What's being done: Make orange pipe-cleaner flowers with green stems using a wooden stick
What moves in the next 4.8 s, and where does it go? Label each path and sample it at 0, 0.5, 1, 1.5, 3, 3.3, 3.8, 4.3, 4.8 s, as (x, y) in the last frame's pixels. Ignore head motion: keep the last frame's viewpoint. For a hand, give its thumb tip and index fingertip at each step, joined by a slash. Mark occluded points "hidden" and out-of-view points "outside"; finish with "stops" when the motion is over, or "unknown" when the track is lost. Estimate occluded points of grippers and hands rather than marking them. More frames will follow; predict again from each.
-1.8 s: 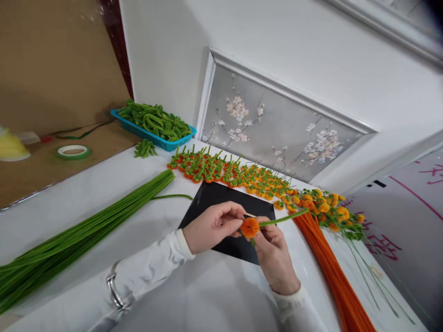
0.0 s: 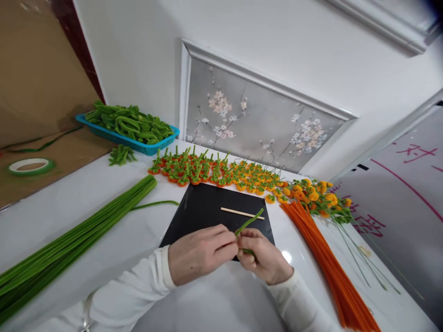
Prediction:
orange pipe-cleaner flower with green stem: (238, 236) (224, 226) (226, 222) (225, 222) (227, 224) (228, 222) (224, 225) (225, 221) (229, 222)
left hand: (230, 250)/(237, 262) (227, 226)/(224, 220) (228, 226)/(225, 223) (226, 219)/(226, 213) (224, 227)/(230, 223) (226, 227)/(235, 221) (223, 227)/(229, 227) (227, 226)/(229, 217) (226, 221)/(229, 216)
right hand: (232, 242)/(238, 245) (252, 227)/(245, 218) (233, 229)/(229, 225) (224, 230)/(226, 226) (233, 228)/(227, 226) (234, 229)/(226, 225) (231, 232)/(222, 225) (240, 222)/(234, 211) (236, 222)/(232, 218)

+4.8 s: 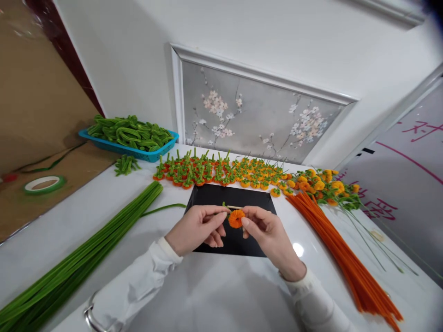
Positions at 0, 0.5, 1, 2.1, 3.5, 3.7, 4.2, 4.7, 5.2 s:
orange pipe-cleaner flower with green stem: (236, 219) (228, 216) (232, 227) (231, 225) (230, 224) (231, 224) (230, 220) stops
right hand: (242, 218)/(238, 214) (238, 220)/(236, 210) (238, 220)/(233, 220) (238, 225)/(233, 224) (234, 227)/(235, 222) (235, 229)/(236, 223) (238, 227)/(238, 216) (235, 222)/(235, 219) (244, 217)/(239, 209)

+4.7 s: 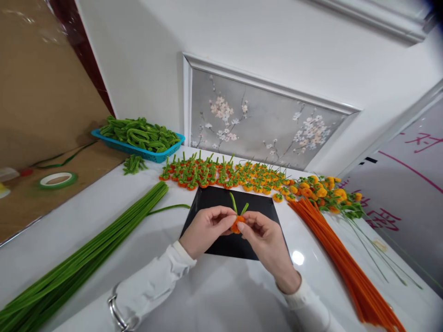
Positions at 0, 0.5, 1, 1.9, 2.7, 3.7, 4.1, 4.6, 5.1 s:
orange pipe-cleaner flower with green stem: (238, 223) (235, 221) (236, 219) (237, 226) (242, 234) (236, 224) (235, 220) (238, 227) (233, 224)
left hand: (237, 218)/(240, 219) (236, 221)/(239, 217) (233, 210)/(238, 212) (243, 238)/(241, 225) (248, 237)/(248, 231) (241, 224)/(241, 221) (238, 224)/(241, 213) (240, 226)/(247, 222) (233, 224)/(241, 215)
right hand: (240, 224)/(239, 221) (248, 219)/(243, 211) (246, 221)/(239, 215) (251, 220)/(246, 222) (256, 215)/(250, 211) (248, 225)/(235, 220) (244, 233)/(232, 230) (253, 225)/(243, 223) (237, 226)/(237, 229)

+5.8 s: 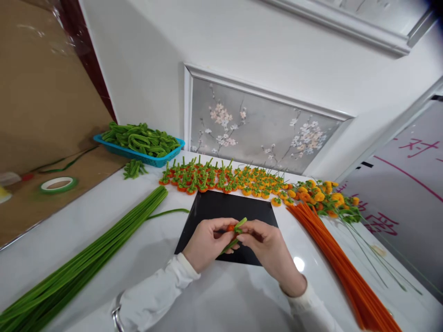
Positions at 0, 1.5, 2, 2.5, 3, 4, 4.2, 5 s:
left hand: (239, 234)/(243, 225) (233, 229)/(240, 220) (242, 230)/(239, 221) (240, 230)/(237, 218) (244, 232)/(240, 222) (238, 221)/(238, 221) (234, 216)/(234, 218) (239, 227)/(240, 216)
right hand: (239, 235)/(236, 233) (243, 225)/(239, 239) (246, 235)/(235, 232) (245, 227)/(241, 230) (249, 224)/(244, 225) (241, 235)/(239, 229) (235, 236)/(237, 229) (243, 233)/(239, 233)

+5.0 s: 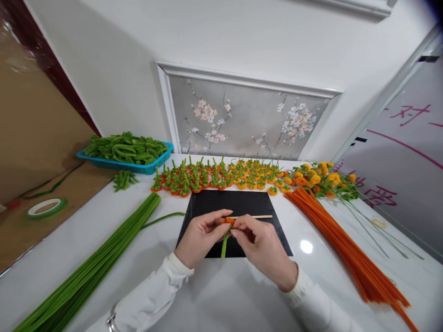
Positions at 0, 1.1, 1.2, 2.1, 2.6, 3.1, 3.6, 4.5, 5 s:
orange pipe-cleaner flower with green stem: (229, 223) (230, 224) (230, 224) (228, 236) (227, 236) (227, 239) (227, 243) (230, 228) (230, 230)
left hand: (232, 225)/(233, 214) (228, 221)/(230, 220) (229, 221)/(231, 220) (232, 224)/(236, 228) (229, 225)/(234, 230) (227, 229)/(236, 229) (232, 229)/(234, 243) (233, 226)/(234, 222) (231, 228)/(235, 228)
right hand: (237, 230)/(233, 231) (233, 232)/(232, 229) (233, 232)/(232, 229) (233, 230)/(231, 235) (235, 226)/(235, 239) (231, 233)/(235, 247) (243, 237)/(238, 243) (238, 233)/(236, 231) (232, 231)/(236, 228)

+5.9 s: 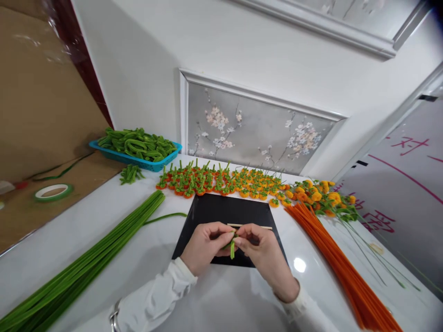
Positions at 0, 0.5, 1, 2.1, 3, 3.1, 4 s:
orange pipe-cleaner flower with green stem: (233, 241) (233, 239) (232, 231) (237, 233) (234, 233) (236, 236) (235, 238)
right hand: (235, 238)/(235, 238) (239, 237)/(238, 243) (241, 230)/(239, 242) (245, 232)/(244, 240) (237, 241)/(240, 241) (238, 241)/(240, 240) (243, 235)/(238, 233)

